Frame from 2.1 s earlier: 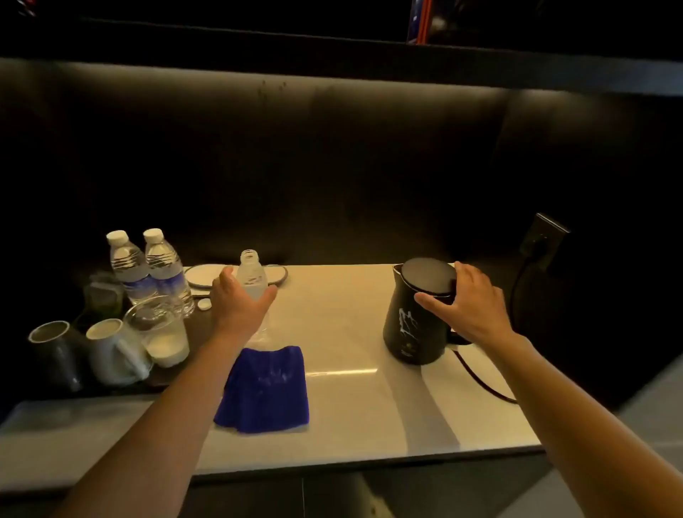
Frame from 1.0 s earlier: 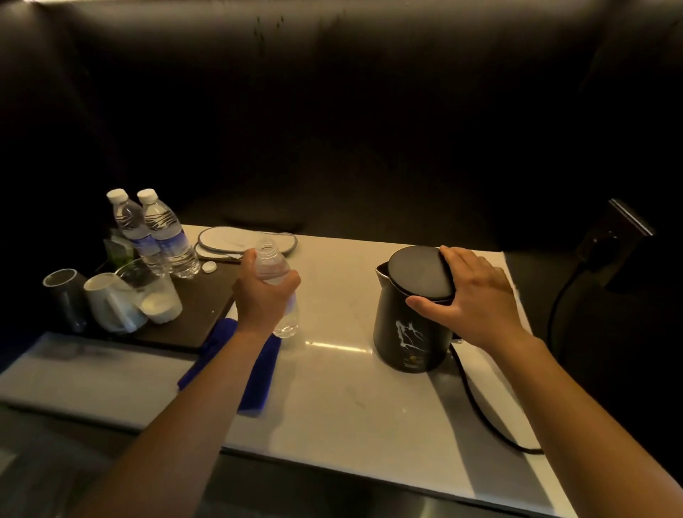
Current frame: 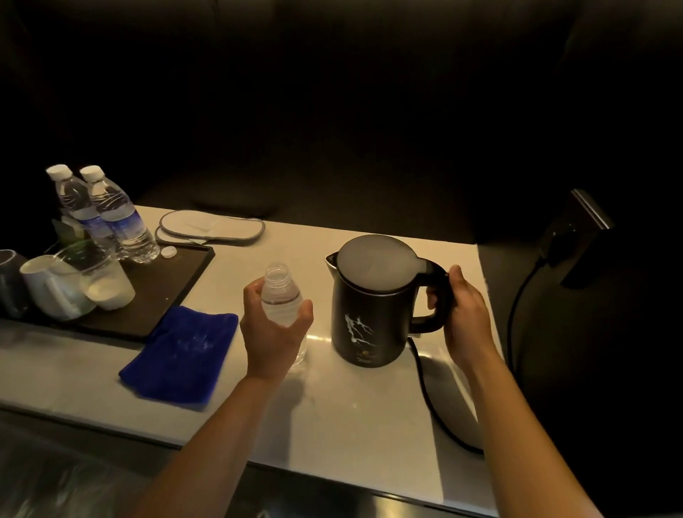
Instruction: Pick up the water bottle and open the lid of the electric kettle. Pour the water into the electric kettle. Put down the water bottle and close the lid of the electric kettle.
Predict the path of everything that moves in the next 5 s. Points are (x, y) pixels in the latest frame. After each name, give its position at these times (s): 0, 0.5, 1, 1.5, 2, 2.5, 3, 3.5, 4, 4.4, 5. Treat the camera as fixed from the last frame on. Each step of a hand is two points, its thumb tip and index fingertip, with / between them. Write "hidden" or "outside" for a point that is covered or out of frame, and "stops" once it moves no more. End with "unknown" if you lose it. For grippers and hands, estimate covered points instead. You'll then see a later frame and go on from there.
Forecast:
uncapped clear water bottle: (284, 314) (283, 313) (281, 310) (296, 273) (294, 256) (280, 245) (278, 242) (277, 247) (283, 256) (288, 262) (272, 261)
left hand: (309, 302)/(274, 280) (311, 306)/(271, 283) (309, 308)/(269, 285) (325, 284)/(311, 240) (318, 278)/(328, 241) (309, 265)/(315, 225) (308, 263)/(315, 215) (305, 269)/(312, 225) (312, 274)/(317, 230) (308, 268)/(307, 240) (289, 258)/(261, 241)
right hand: (454, 267)/(427, 292) (448, 266)/(426, 281) (401, 263)/(420, 231) (429, 253)/(423, 239) (427, 251)/(423, 236) (435, 251)/(429, 227) (435, 252)/(429, 228) (434, 251)/(428, 230) stops

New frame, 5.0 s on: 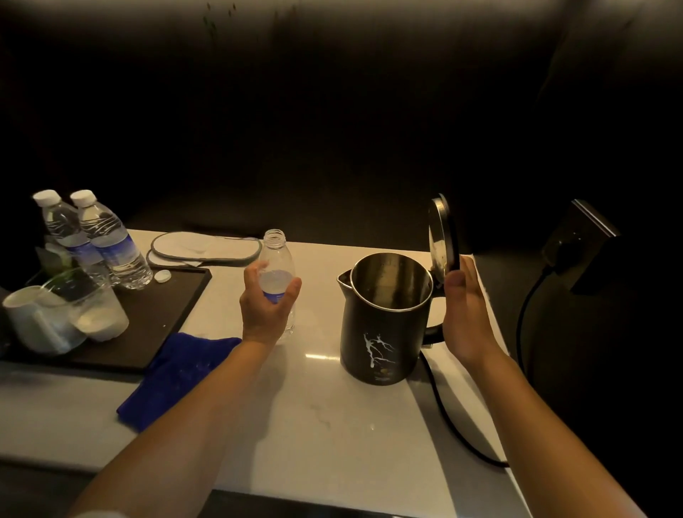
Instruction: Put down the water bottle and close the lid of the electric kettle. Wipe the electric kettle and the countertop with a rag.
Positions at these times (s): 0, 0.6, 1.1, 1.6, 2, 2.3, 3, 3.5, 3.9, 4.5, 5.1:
blue rag: (174, 376) (174, 376) (174, 376) (174, 376) (174, 376) (172, 395) (185, 405) (306, 393) (346, 347) (343, 346) (337, 341)
left hand: (295, 278)/(265, 261) (292, 287)/(250, 264) (360, 309)/(352, 283) (360, 309)/(353, 289) (332, 321)/(320, 295) (236, 352)/(223, 331) (233, 374)/(227, 348) (290, 343)/(294, 325) (362, 309)/(345, 277) (344, 311)/(337, 290) (337, 298)/(360, 301)
right hand: (458, 267)/(434, 243) (454, 263)/(436, 246) (461, 245)/(439, 220) (386, 284)/(396, 241) (382, 288)/(398, 244) (375, 287)/(398, 245) (379, 283)/(409, 249) (380, 283)/(411, 253) (381, 282)/(405, 254) (383, 283)/(406, 252) (390, 279)/(405, 247)

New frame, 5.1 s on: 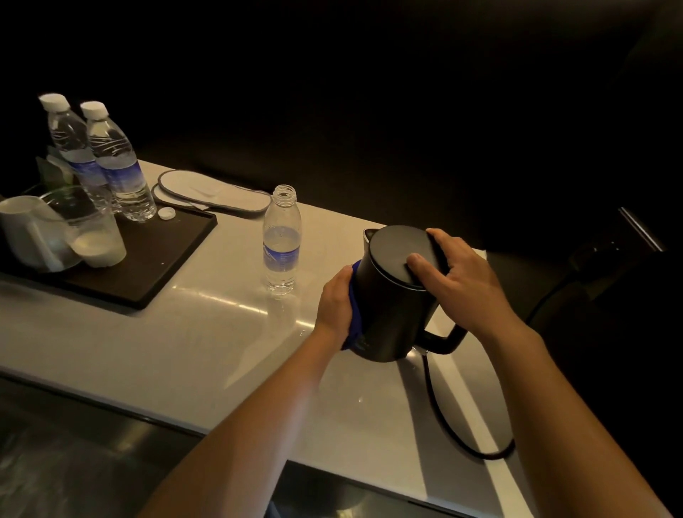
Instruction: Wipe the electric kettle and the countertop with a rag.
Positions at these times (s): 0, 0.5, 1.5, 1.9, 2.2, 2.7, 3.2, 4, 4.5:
blue rag: (353, 307) (372, 295) (376, 312) (350, 300) (350, 282) (361, 314) (366, 387) (243, 377) (151, 332)
left hand: (349, 266)/(371, 274) (352, 262)/(369, 256) (351, 289)/(355, 270) (354, 260)/(374, 270) (376, 247)/(382, 270) (351, 271)/(373, 278) (338, 337)/(354, 346) (287, 379)/(281, 336) (207, 327)/(205, 292)
right hand: (411, 256)/(430, 226) (424, 243)/(422, 225) (432, 237)/(417, 229) (430, 237)/(421, 234) (433, 236)/(422, 238) (434, 238)/(424, 239) (435, 238)/(424, 239) (441, 239)/(427, 239) (452, 253)/(452, 249)

